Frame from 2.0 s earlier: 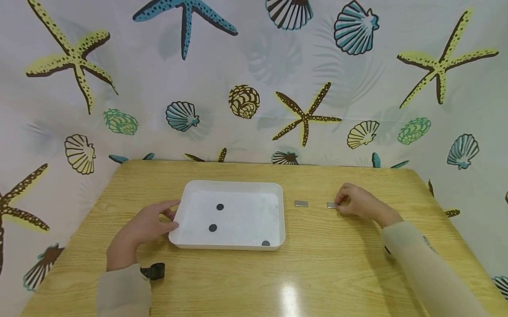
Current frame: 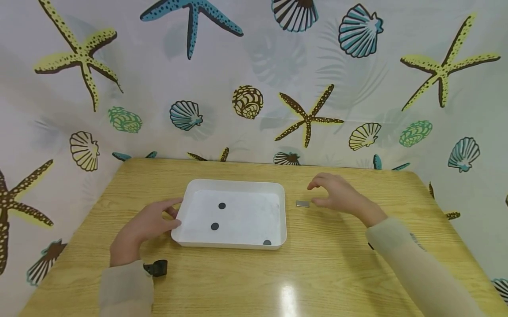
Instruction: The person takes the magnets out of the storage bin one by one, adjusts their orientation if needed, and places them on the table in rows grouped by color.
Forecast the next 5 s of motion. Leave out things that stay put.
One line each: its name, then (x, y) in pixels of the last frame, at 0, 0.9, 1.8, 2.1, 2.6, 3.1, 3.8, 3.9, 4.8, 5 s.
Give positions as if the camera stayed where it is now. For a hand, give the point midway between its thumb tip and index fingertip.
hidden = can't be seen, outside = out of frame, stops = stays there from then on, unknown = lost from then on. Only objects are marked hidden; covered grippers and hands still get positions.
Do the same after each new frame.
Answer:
black round magnet: (268, 242) (268, 242) (268, 242) (264, 242) (257, 240) (251, 230) (257, 217) (259, 216) (279, 208) (284, 206)
right hand: (292, 191) (260, 208) (252, 229) (250, 234) (244, 234) (241, 223) (246, 213) (248, 211) (265, 204) (270, 203)

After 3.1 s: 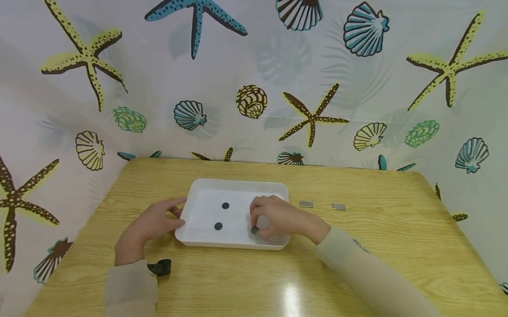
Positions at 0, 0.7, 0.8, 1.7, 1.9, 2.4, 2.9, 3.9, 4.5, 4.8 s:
black round magnet: (255, 230) (260, 217) (262, 216) (283, 208) (288, 206) (300, 207) (303, 213) (305, 221) stops
right hand: (244, 223) (249, 213) (251, 211) (268, 204) (274, 203) (284, 204) (287, 209) (288, 216) (286, 213) (283, 207)

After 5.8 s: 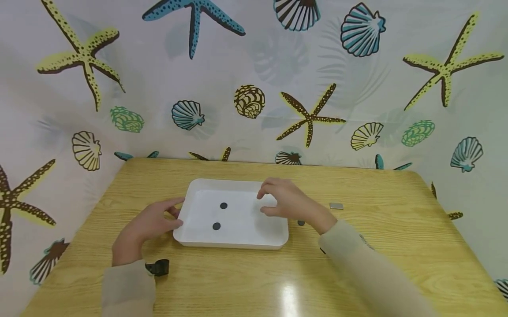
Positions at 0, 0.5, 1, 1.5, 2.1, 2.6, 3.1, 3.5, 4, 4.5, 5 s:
black round magnet: (216, 226) (216, 226) (216, 226) (216, 226) (217, 226) (217, 228) (222, 226) (228, 221) (234, 215) (242, 210) (252, 207)
right hand: (247, 200) (227, 204) (216, 210) (209, 215) (207, 221) (208, 222) (213, 220) (219, 215) (224, 210) (232, 207) (240, 204)

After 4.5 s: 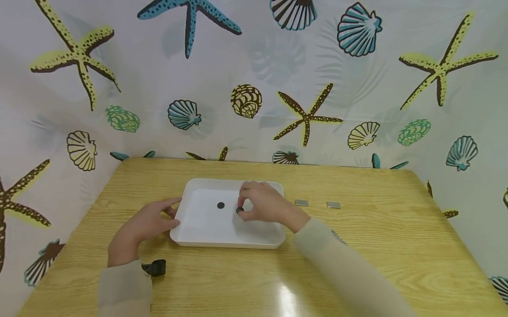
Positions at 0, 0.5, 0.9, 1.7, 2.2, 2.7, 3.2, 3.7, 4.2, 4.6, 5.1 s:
black round magnet: (240, 210) (249, 207) (259, 204) (282, 202) (298, 202) (314, 210) (321, 218) (321, 223) stops
right hand: (229, 206) (237, 204) (247, 201) (267, 198) (281, 200) (295, 207) (301, 213) (301, 219) (301, 220) (304, 214) (303, 204)

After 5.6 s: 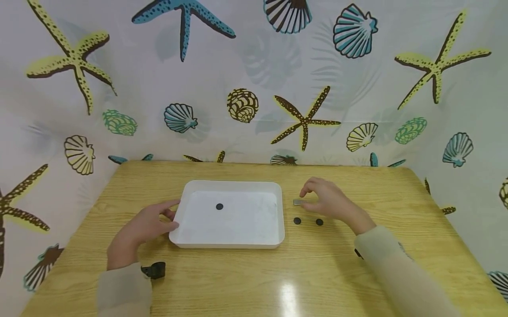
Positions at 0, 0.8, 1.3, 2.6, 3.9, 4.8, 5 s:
black round magnet: (219, 207) (219, 207) (219, 207) (219, 207) (222, 218) (234, 205) (238, 203)
right hand: (284, 197) (249, 193) (232, 192) (211, 204) (213, 214) (224, 203) (227, 202)

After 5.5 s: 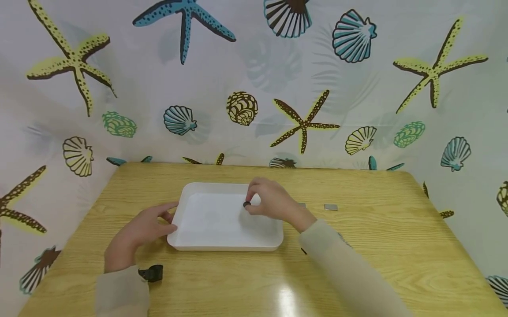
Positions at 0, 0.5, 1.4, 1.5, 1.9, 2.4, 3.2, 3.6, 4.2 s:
black round magnet: (247, 204) (260, 201) (290, 200) (293, 201) (306, 201) (325, 206) (340, 216) (340, 221) (341, 224)
right hand: (235, 202) (248, 199) (274, 198) (277, 198) (289, 200) (305, 203) (319, 212) (318, 216) (319, 219)

